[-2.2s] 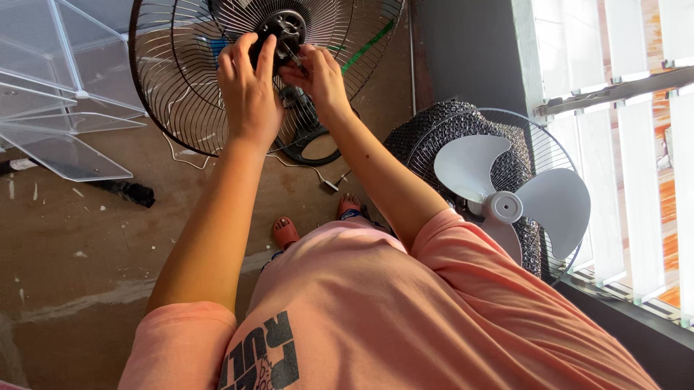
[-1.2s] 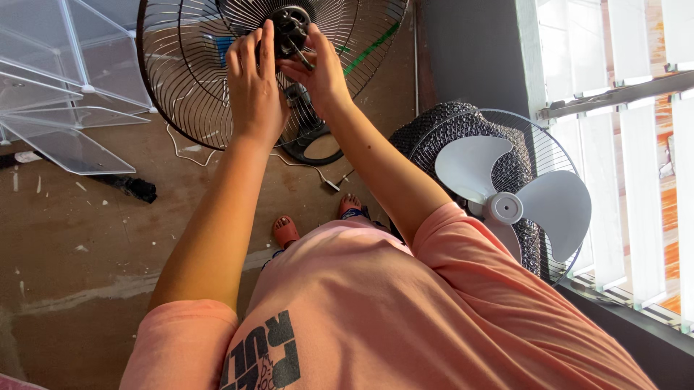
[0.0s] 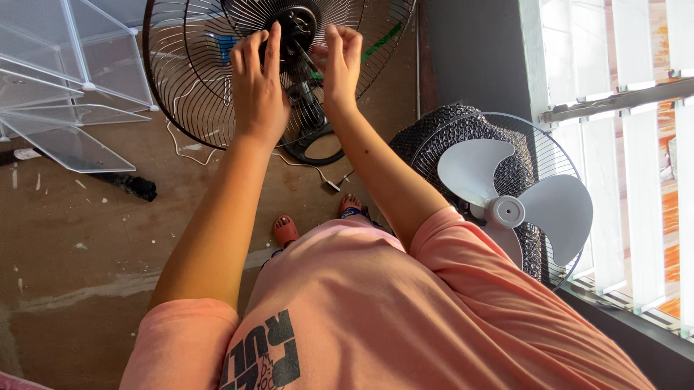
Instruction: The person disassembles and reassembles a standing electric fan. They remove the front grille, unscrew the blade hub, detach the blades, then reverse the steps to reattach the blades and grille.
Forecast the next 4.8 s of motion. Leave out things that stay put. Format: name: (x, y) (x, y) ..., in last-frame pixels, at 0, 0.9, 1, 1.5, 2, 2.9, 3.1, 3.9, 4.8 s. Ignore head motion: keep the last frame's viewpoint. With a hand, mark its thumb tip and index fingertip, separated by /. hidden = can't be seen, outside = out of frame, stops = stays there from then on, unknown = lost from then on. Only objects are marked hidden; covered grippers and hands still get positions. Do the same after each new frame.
black plastic lock nut: (295, 38) (299, 49) (299, 52) (337, 79) (462, 164) (476, 222) (473, 221) hidden hidden
black wire rear fan grille: (286, 29) (286, 32) (286, 32) (298, 43) (298, 43) (298, 43) (298, 43) (298, 43) (285, 39)
left hand: (270, 82)/(274, 24) (271, 68)/(269, 22) (273, 67)/(269, 22) (295, 88)/(301, 35) (419, 140)/(450, 106) (439, 206)/(477, 158) (437, 205)/(474, 159) (427, 158)/(460, 113) (217, 102)/(194, 58)
right hand: (327, 27)/(328, 21) (283, 57)/(302, 31) (284, 60)/(304, 33) (320, 80)/(343, 59) (438, 162)/(469, 148) (460, 228)/(477, 208) (460, 229)/(475, 207) (479, 166)/(495, 150) (384, 14)/(392, 23)

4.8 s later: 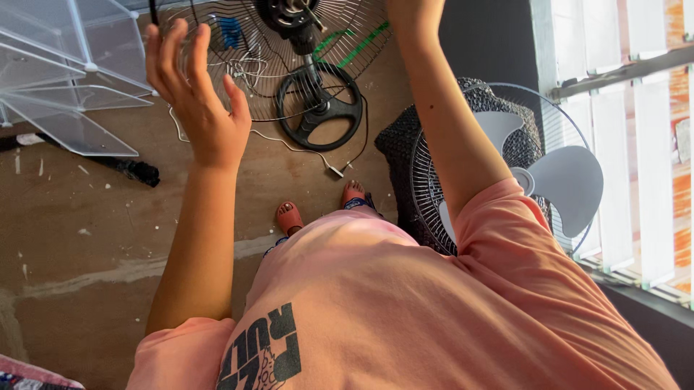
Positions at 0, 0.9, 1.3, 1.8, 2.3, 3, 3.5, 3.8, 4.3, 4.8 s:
black wire rear fan grille: (288, 13) (276, 3) (293, 3) (352, 25) (483, 92) (518, 160) (518, 164) (522, 167) (511, 144) (511, 144)
left hand: (223, 77)/(199, 30) (188, 97)/(153, 55) (191, 94)/(162, 53) (207, 61)/(184, 13) (343, 45)/outside (428, 87)/(452, 56) (431, 91)/(458, 61) (442, 92)/(472, 63) (446, 98)/(471, 62) (377, 89)/(404, 57)
right hand: outside outside outside (476, 2)/outside unknown

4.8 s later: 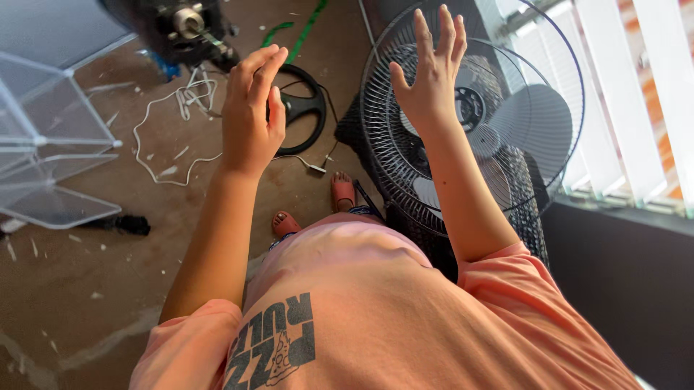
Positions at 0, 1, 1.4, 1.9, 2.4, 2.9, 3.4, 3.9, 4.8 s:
black wire rear fan grille: (464, 109) (464, 109) (464, 109) (464, 109) (447, 99) (447, 94) (446, 69) (370, 18) (199, 38)
left hand: (274, 89)/(282, 50) (211, 119)/(144, 70) (244, 89)/(207, 41) (332, 85)/(320, 32) (344, 79)/(330, 48) (338, 79)/(342, 61) (322, 67)/(326, 41) (242, 77)/(228, 44) (162, 163)/(112, 139)
right hand: (395, 66)/(418, 14) (266, 72)/(255, 17) (303, 69)/(303, 9) (450, 78)/(490, 36) (549, 127)/(596, 115) (556, 137)/(578, 112) (556, 113)/(585, 90) (507, 32)/(527, 1) outside

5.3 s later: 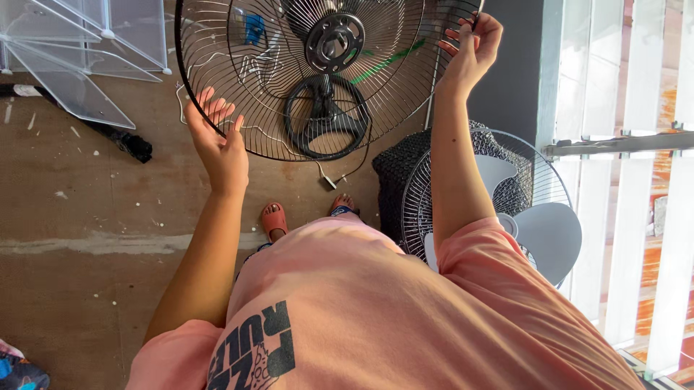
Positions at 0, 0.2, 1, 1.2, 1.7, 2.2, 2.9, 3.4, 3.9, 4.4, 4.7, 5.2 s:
black plastic lock nut: (482, 255) (482, 255) (482, 255) (482, 255) (482, 255) (482, 255) (482, 255) (482, 255) (482, 255) (482, 272) (483, 275) (506, 283)
black wire rear fan grille: (334, 43) (332, 44) (319, 31) (320, 32) (318, 29) (319, 26) (360, 121) stops
left hand: (235, 128)/(209, 93) (235, 126)/(209, 91) (225, 118)/(198, 78) (227, 120)/(200, 79) (229, 124)/(201, 80) (230, 120)/(183, 80) (346, 136)/(358, 103) (433, 206)/(473, 188) (466, 259)/(489, 240) (458, 266)/(475, 249) (458, 267)/(473, 249) (466, 263)/(485, 246)
right hand: (467, 25)/(474, 19) (461, 27)/(469, 21) (447, 13)/(454, 7) (448, 10)/(454, 5) (445, 5)/outside (432, 17)/outside (432, 99)/(477, 77) (517, 228)/(543, 218) (471, 267)/(492, 263) (456, 269)/(482, 267) (455, 272)/(482, 271) (474, 271)/(501, 271)

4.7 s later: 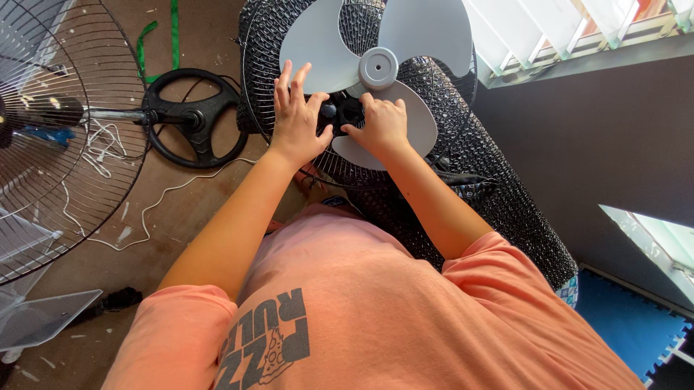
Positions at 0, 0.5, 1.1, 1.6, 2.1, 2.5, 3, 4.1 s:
black plastic lock nut: (350, 112) (350, 100) (174, 47) (61, 70) (53, 71) (40, 72) (31, 77) (14, 74)
black wire rear fan grille: (11, 119) (11, 119) (11, 119) (11, 119) outside outside outside outside
left hand: (330, 126)/(324, 99) (317, 118)/(309, 88) (172, 121)/(134, 84) (93, 160)/(10, 134) (91, 161)/(7, 125) (82, 153)/outside (85, 149)/outside (85, 146)/outside
right hand: (345, 131)/(365, 108) (338, 116)/(360, 93) (176, 78)/(179, 37) (67, 97)/(52, 50) (45, 97)/(35, 49) (38, 100)/(25, 52) (48, 94)/outside (52, 76)/outside

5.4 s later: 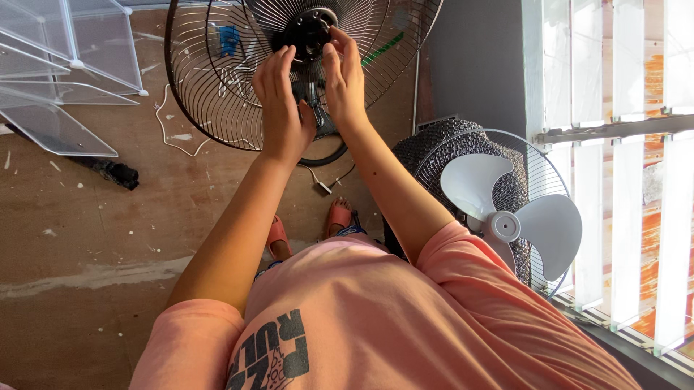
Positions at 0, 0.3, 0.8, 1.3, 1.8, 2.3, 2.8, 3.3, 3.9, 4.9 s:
black plastic lock nut: (311, 35) (312, 35) (317, 35) (315, 34) (313, 34) (313, 32) (314, 32) (317, 34) (320, 32) (325, 66)
black wire rear fan grille: (308, 30) (309, 31) (310, 32) (310, 33) (308, 33) (307, 30) (311, 29) (311, 32) (315, 32) (321, 61)
left hand: (296, 103)/(291, 50) (297, 103)/(293, 50) (297, 104)/(294, 53) (297, 105)/(294, 54) (297, 104)/(293, 53) (296, 103)/(291, 51) (295, 103)/(291, 50) (297, 104)/(292, 54) (297, 105)/(293, 54) (425, 143)/(462, 109)
right hand: (329, 45)/(330, 27) (327, 47)/(329, 38) (312, 71)/(316, 32) (329, 77)/(326, 32) (333, 80)/(327, 36) (331, 82)/(331, 37) (325, 73)/(328, 18) (303, 46)/(330, 22) (316, 27)/(333, 37) (472, 176)/(471, 168)

